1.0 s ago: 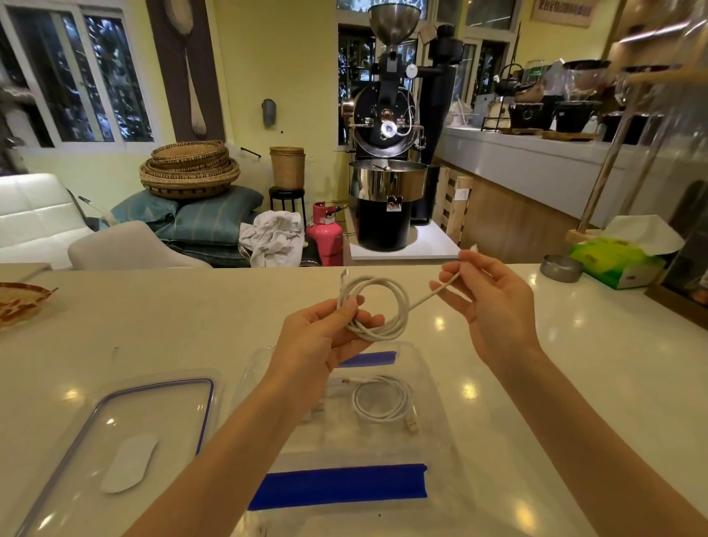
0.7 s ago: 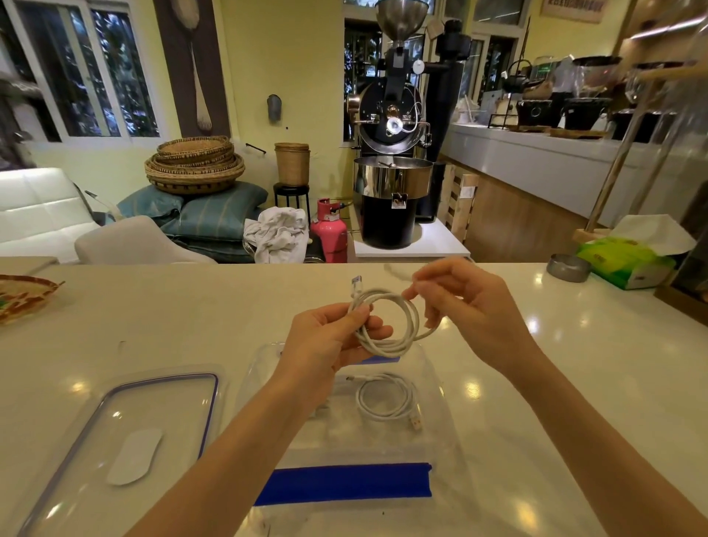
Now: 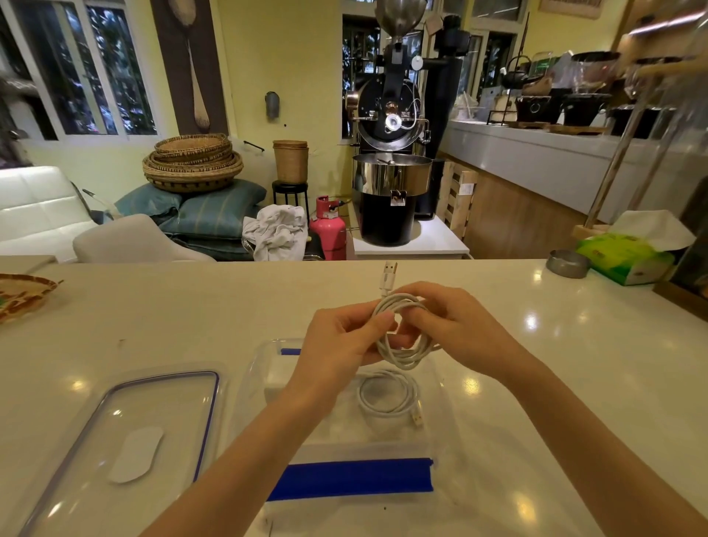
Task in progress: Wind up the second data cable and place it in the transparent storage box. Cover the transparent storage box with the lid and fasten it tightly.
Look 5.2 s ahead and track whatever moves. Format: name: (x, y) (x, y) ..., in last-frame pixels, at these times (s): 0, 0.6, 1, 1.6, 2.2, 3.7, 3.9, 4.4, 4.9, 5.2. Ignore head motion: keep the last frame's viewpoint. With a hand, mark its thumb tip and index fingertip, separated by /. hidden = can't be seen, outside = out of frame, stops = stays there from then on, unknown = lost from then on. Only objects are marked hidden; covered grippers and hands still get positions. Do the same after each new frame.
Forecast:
white coiled data cable: (403, 330) (428, 365) (418, 352) (332, 408) (344, 418) (335, 421) stops
transparent lid with blue rim: (132, 455) (132, 455) (132, 455) (132, 455) (132, 455) (135, 466) (122, 423) (261, 284) (347, 362) (343, 381)
left hand: (392, 314)/(407, 302) (417, 348)/(432, 361) (403, 334)/(421, 341) (331, 394)/(337, 391) (347, 399)/(349, 393) (54, 466)/(64, 464) (45, 406)/(43, 383) (227, 318)/(232, 279) (353, 425)/(369, 405) (355, 448)/(365, 429)
right hand: (400, 305)/(384, 296) (404, 309)/(394, 302) (397, 302)/(374, 317) (337, 402)/(332, 391) (343, 407)/(355, 413) (230, 362)/(227, 356) (225, 317)/(230, 327) (346, 247)/(328, 256) (404, 318)/(405, 306) (410, 331)/(407, 315)

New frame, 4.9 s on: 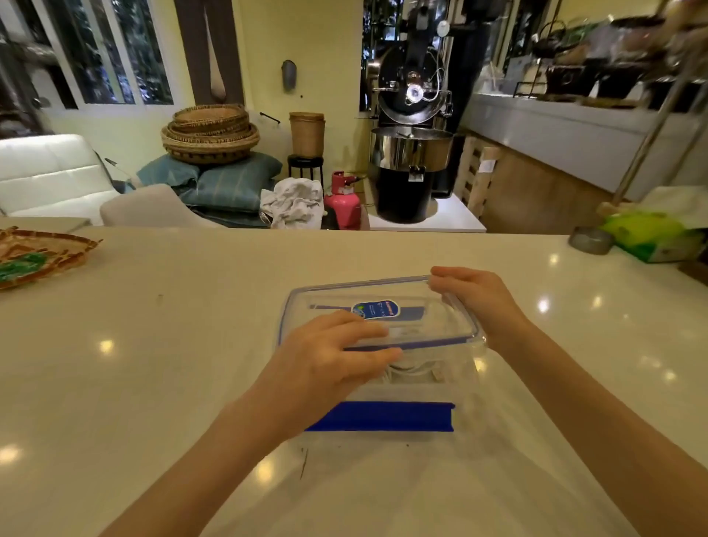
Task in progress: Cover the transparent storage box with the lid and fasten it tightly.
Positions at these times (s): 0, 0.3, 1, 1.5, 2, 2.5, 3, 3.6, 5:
transparent lid with blue rim: (378, 313) (375, 329) (375, 337) (377, 342) (373, 346) (372, 346) (373, 348) (373, 335) (374, 337)
left hand: (384, 369)/(397, 354) (387, 385)/(394, 374) (383, 393)/(385, 389) (350, 369)/(359, 343) (346, 449)/(337, 358) (341, 430)/(333, 351) (335, 400)/(328, 344) (337, 305)/(341, 301) (332, 294)/(340, 288)
right hand: (429, 280)/(429, 270) (434, 292)/(431, 279) (436, 298)/(433, 281) (438, 293)/(438, 273) (409, 435)/(407, 366) (415, 429)/(408, 364) (425, 396)/(412, 362) (411, 303)/(406, 301) (404, 293)/(399, 285)

